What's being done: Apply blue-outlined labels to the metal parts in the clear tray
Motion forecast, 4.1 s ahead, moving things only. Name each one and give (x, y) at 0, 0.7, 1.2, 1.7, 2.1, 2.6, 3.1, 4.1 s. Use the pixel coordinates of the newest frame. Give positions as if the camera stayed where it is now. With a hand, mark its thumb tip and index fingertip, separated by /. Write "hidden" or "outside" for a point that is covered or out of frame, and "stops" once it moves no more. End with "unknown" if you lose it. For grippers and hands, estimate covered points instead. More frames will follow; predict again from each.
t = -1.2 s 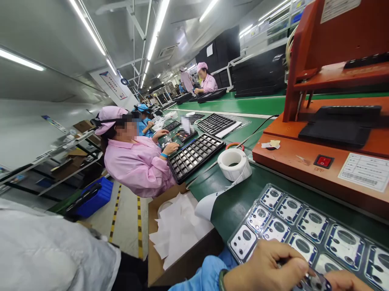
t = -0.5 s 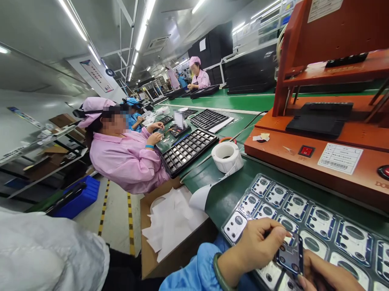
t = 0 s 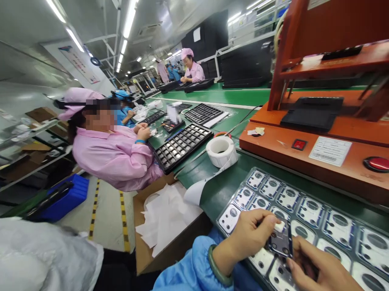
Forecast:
small metal part with holes: (281, 239) (276, 225) (279, 232) (283, 239) (284, 231) hidden hidden hidden
white roll of labels: (221, 151) (221, 151) (221, 151) (221, 151) (221, 151) (215, 156) (212, 158) (221, 151)
left hand: (274, 217)/(282, 224) (270, 208)/(272, 200) (268, 211)/(276, 210) (208, 194)/(203, 182) (199, 194)/(202, 185) (180, 203)/(186, 193) (185, 204)/(188, 189) (179, 219)/(183, 204)
right hand: (285, 254)/(295, 266) (297, 255)/(278, 240) (287, 245)/(280, 238) (291, 249)/(285, 246) (286, 246)/(285, 240) (268, 223)/(265, 216) (204, 175)/(203, 164) (220, 161)/(217, 154)

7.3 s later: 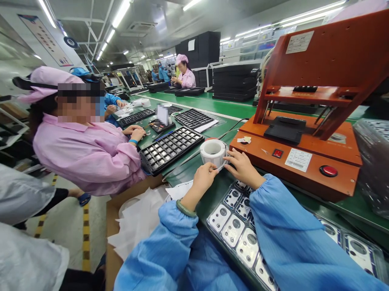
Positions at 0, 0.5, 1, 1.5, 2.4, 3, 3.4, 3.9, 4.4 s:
left hand: (216, 171)/(217, 169) (219, 167)/(216, 169) (204, 167)/(209, 166) (220, 163)/(215, 164) (179, 189)/(181, 190) (163, 210)/(164, 208) (169, 206)/(173, 205) (171, 200)/(175, 200) (164, 205)/(159, 203)
right hand: (225, 165)/(222, 159) (227, 164)/(223, 156) (223, 155)/(216, 148) (221, 157)/(215, 154) (217, 157)/(214, 156) (200, 185)/(197, 180) (195, 206)/(192, 199) (197, 204)/(193, 200) (198, 204)/(193, 200)

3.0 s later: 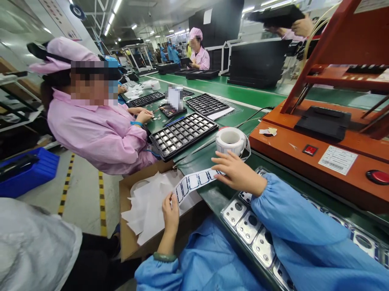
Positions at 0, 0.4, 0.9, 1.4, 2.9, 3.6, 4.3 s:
blue-outlined label: hidden hidden hidden (175, 190) (215, 199) (301, 240) (334, 263)
left hand: (173, 196)/(173, 193) (180, 192)/(183, 192) (182, 187)/(186, 187) (175, 191)/(169, 188) (210, 205)/(209, 198) (281, 226)/(286, 223) (319, 248)/(314, 257)
right hand: (215, 176)/(212, 170) (208, 196)/(204, 189) (210, 195)/(206, 190) (210, 194)/(205, 190) (228, 196)/(228, 198) (318, 250)/(325, 267) (349, 269)/(350, 282)

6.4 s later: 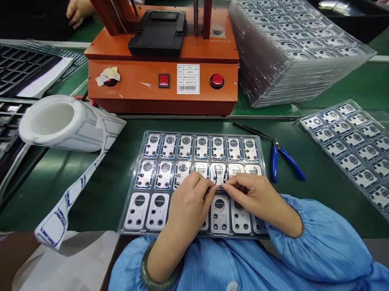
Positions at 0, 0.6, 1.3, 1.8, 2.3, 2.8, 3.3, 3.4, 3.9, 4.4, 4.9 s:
small metal part with holes: (218, 175) (219, 176) (214, 177) (155, 182) (155, 180) (156, 187) (156, 198) (156, 199) (156, 205) (161, 210) (167, 208)
blue-outlined label: (219, 179) (222, 178) (214, 176) (152, 181) (152, 180) (154, 187) (154, 199) (153, 199) (154, 205) (159, 210) (165, 208)
left hand: (214, 186)/(212, 189) (212, 186)/(210, 188) (199, 195)/(205, 188) (149, 201)/(160, 186) (151, 196)/(162, 186) (144, 197)/(158, 196) (137, 202)/(148, 196) (134, 204)/(146, 194) (136, 206)/(143, 197) (141, 205)/(150, 202) (145, 205)/(156, 204)
right hand: (226, 185)/(224, 191) (226, 188)/(232, 193) (221, 188)/(228, 194) (166, 195)/(174, 198) (163, 190)/(170, 192) (164, 200)/(172, 200) (165, 209)/(174, 208) (164, 210)/(174, 209) (165, 219)/(171, 215) (169, 238)/(176, 214) (184, 189)/(173, 191)

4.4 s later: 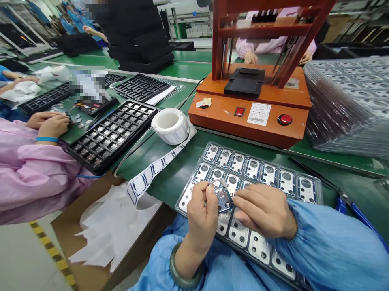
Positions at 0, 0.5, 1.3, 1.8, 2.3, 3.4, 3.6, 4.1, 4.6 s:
black tweezers: (313, 171) (313, 171) (313, 171) (332, 180) (290, 175) (264, 186) (263, 186) (264, 188) (264, 190)
left hand: (208, 188)/(213, 189) (211, 190)/(216, 194) (222, 182)/(219, 182) (237, 199)/(228, 185) (222, 194)/(228, 190) (213, 193)/(224, 195) stops
right hand: (238, 216)/(233, 207) (253, 187)/(239, 187) (326, 173)/(324, 170) (324, 178)/(318, 176) (262, 189)/(266, 178) (243, 197)/(247, 188) (242, 198)/(246, 189) (241, 198)/(245, 191) (240, 199)/(243, 192)

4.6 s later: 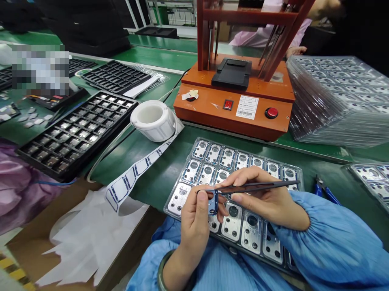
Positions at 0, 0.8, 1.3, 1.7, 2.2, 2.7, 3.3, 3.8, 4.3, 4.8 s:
black tweezers: (258, 187) (256, 188) (256, 188) (255, 190) (257, 192) (260, 194) (247, 180) (246, 178) (247, 176) (245, 172)
left hand: (203, 192)/(215, 192) (203, 192)/(213, 194) (204, 192)/(214, 195) (207, 192)/(215, 197) (208, 192)/(214, 199) (208, 192)/(214, 201) (214, 193)/(216, 205) (216, 194)/(218, 204) (210, 193)/(219, 197) (215, 192)/(219, 195)
right hand: (234, 198)/(237, 190) (232, 199)/(235, 191) (232, 201)/(235, 191) (232, 202)/(235, 192) (232, 204)/(234, 193) (232, 204)/(235, 196) (233, 192)/(234, 184) (230, 189)/(234, 184) (230, 188)/(234, 182) (233, 179)/(236, 174)

